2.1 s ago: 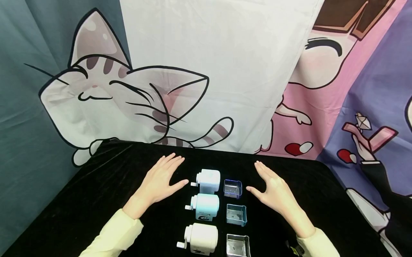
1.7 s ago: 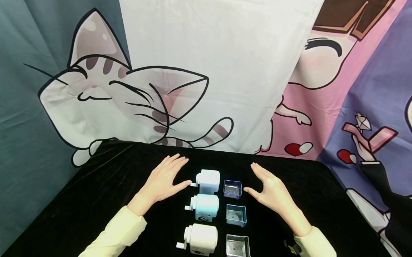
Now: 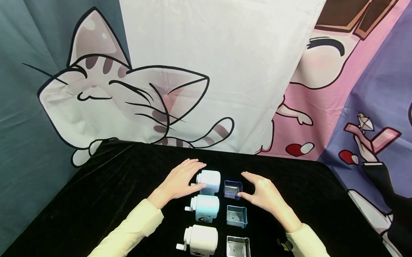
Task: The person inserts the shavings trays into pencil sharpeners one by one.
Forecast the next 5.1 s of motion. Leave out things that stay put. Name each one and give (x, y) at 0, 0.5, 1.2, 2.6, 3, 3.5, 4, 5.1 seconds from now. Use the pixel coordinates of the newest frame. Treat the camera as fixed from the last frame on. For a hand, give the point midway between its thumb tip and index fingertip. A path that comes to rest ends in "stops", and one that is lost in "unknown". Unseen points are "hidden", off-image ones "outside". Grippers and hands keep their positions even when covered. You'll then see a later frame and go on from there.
left hand: (204, 176) (206, 178) (208, 179) (214, 181) stops
right hand: (240, 185) (239, 187) (239, 190) (237, 191) (236, 191) (236, 191) (234, 191) (230, 191)

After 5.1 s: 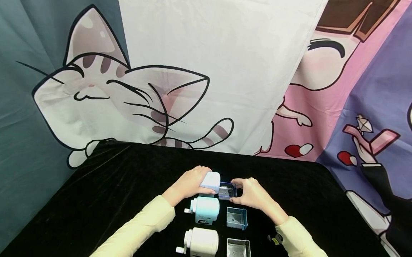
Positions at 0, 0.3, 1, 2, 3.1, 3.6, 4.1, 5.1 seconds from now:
right hand: (230, 192) (229, 192) (226, 192) (223, 190) (221, 190) stops

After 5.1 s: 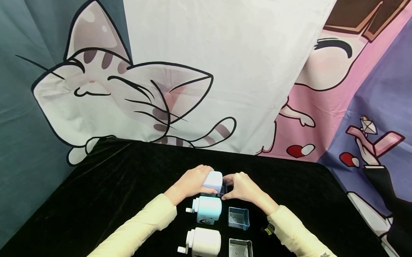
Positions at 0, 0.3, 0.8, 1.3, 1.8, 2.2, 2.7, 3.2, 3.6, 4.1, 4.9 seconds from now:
right hand: (221, 190) (220, 190) (219, 190) (218, 190) (217, 188) (217, 189) (216, 189) (216, 189) (216, 189) (218, 187) (230, 182)

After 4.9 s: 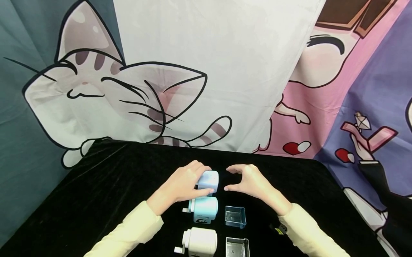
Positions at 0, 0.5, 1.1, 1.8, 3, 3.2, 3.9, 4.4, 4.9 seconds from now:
left hand: (211, 181) (212, 189) (211, 201) (209, 205) (210, 210) stops
right hand: (225, 181) (229, 184) (232, 193) (234, 204) (239, 218) (239, 219) (238, 219) (237, 219) (232, 218)

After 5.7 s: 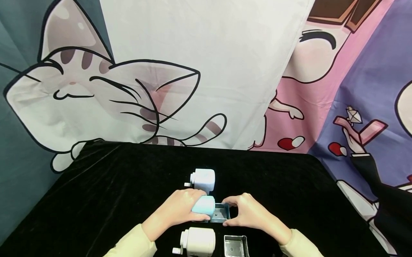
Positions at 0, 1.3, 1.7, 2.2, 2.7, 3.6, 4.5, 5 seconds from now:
right hand: (222, 217) (218, 216) (217, 216) (216, 215) stops

